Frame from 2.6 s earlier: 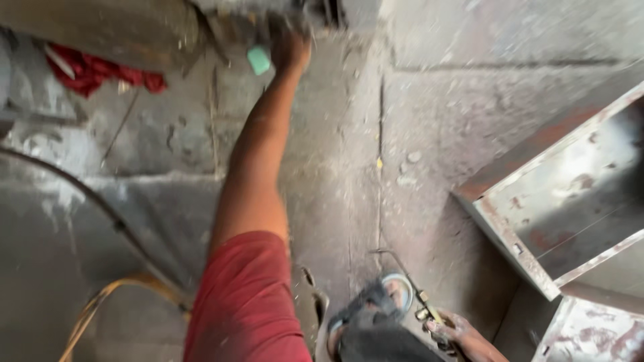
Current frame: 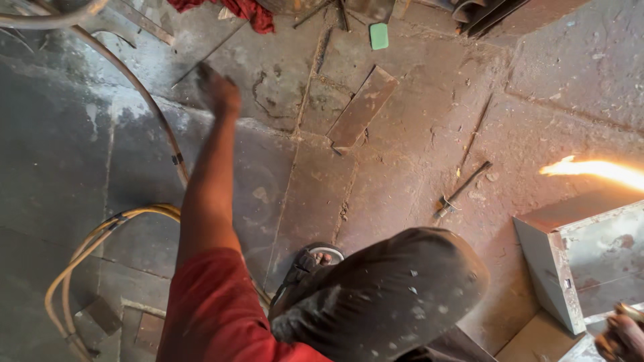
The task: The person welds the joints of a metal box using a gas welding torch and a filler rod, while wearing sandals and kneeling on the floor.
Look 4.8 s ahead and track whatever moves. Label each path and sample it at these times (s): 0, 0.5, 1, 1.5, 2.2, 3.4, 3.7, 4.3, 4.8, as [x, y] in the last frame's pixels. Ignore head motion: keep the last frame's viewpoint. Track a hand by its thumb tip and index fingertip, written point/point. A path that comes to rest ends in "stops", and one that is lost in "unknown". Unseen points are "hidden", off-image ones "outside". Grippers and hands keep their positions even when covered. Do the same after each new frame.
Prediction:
gas welding torch: [626, 317] outside outside outside outside outside outside outside outside
thin filler rod: [211, 52] [259, 34] hidden hidden hidden outside outside outside outside
wide rusty metal box: [594, 256] [594, 256] [594, 256] [594, 256] [594, 256] outside outside outside outside
left hand: [227, 70]/[194, 52] [284, 56]/[271, 40] [359, 43]/[341, 24] [368, 26]/[355, 16] outside outside outside outside outside
right hand: [575, 303]/[571, 303] outside outside outside outside outside outside outside outside

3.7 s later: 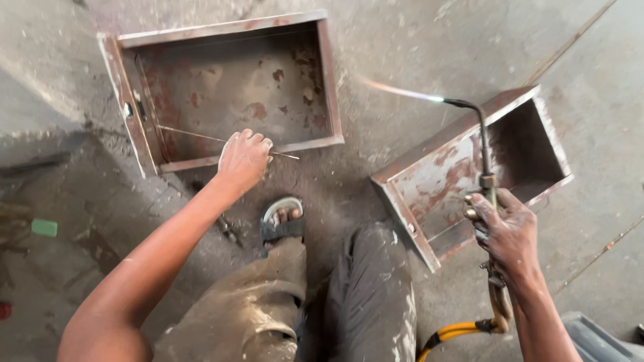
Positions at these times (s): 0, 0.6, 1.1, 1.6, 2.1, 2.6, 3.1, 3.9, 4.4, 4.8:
gas welding torch: [488, 181] [393, 202] [391, 201] [389, 202] [388, 202] [389, 202] [388, 203] [411, 202] [402, 205] [389, 206]
thin filler rod: [227, 142] [241, 135] [269, 148] [268, 152] [270, 153] [270, 154] [270, 156] [271, 156] stops
wide rusty metal box: [226, 93] [206, 122] stops
left hand: [272, 155]/[267, 144] [254, 135]/[259, 134] [282, 150]/[280, 147] [283, 154]/[281, 150] [285, 156]/[282, 151] [284, 157]/[281, 152] [284, 159]/[282, 153] stops
right hand: [472, 198]/[470, 197] [391, 219]/[397, 218] [389, 217]/[394, 216] [387, 217]/[394, 217] [386, 217]/[393, 216] [386, 217]/[392, 216] [386, 218]/[393, 217] [401, 227]/[411, 224] [397, 222]/[403, 218] [386, 221]/[392, 215]

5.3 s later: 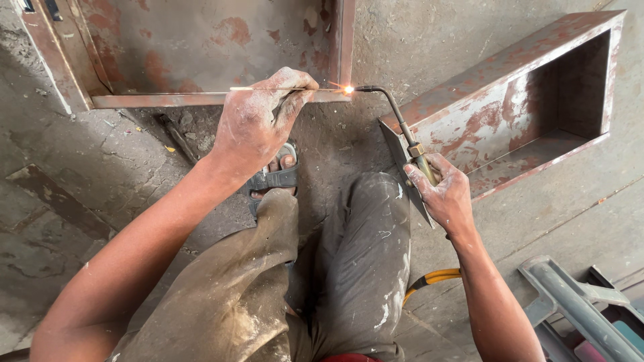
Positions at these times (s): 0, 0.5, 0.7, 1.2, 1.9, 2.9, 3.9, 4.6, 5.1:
thin filler rod: [286, 88] [284, 86] [281, 86] [285, 86] [281, 88] [280, 91] [266, 90] stops
left hand: [311, 92]/[310, 84] [310, 90]/[309, 82] [309, 90]/[308, 82] [310, 92]/[310, 82] [309, 95]/[307, 85] [306, 97]/[304, 86] [296, 94]/[294, 84] stops

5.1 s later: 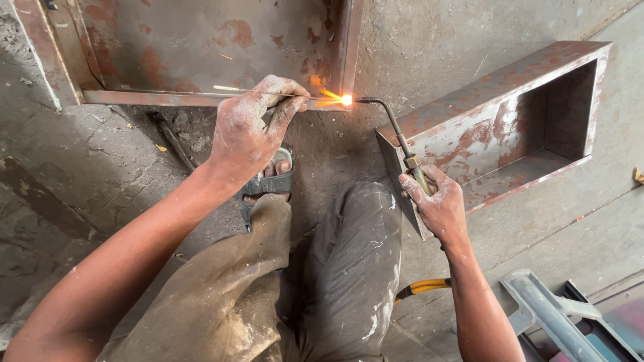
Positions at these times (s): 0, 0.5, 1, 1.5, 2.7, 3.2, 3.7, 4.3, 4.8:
gas welding torch: [412, 162] [432, 162] [415, 159] [411, 160] stops
right hand: [404, 179]/[409, 174] [420, 180]/[426, 173] [408, 177]/[415, 170] [403, 177]/[411, 172] stops

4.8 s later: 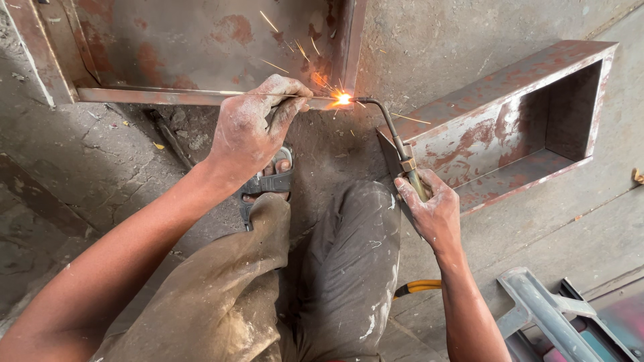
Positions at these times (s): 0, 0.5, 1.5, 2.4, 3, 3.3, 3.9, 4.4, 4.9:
gas welding torch: [409, 165] [424, 157] [454, 8] [453, 2] [457, 1] [453, 0] stops
thin filler rod: [278, 96] [252, 47] outside outside outside outside outside outside outside
left hand: [303, 101]/[304, 90] [288, 53]/[286, 47] outside outside outside outside outside outside outside
right hand: [399, 183]/[409, 175] [411, 177]/[417, 171] [437, 37]/[443, 40] [435, 32]/[443, 33] [436, 27]/[449, 33] [433, 26]/[448, 33] [431, 25]/[444, 31] stops

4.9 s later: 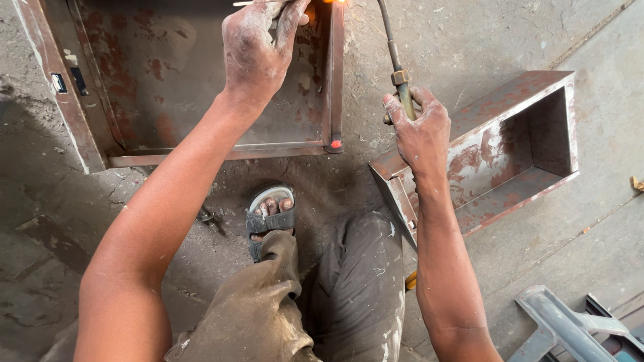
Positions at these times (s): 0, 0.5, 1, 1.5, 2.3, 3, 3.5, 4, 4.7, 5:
gas welding torch: [399, 77] [398, 78] [395, 79] [392, 80] [391, 81] [389, 83] [386, 82] [386, 82] [390, 81] [391, 81]
thin filler rod: [272, 1] [260, 3] [248, 5] [275, 6] [273, 9] [252, 14] [249, 17] [246, 15] [200, 9] hidden
left hand: [304, 4]/outside [302, 5]/outside [299, 6]/outside [299, 8]/outside [297, 11]/outside [297, 13]/[297, 3] [296, 15]/[297, 2] [296, 13]/[297, 2] [266, 2]/[273, 9] [181, 56]/[192, 59]
right hand: [388, 98]/[398, 102] [386, 98]/[398, 102] [383, 99]/[396, 104] stops

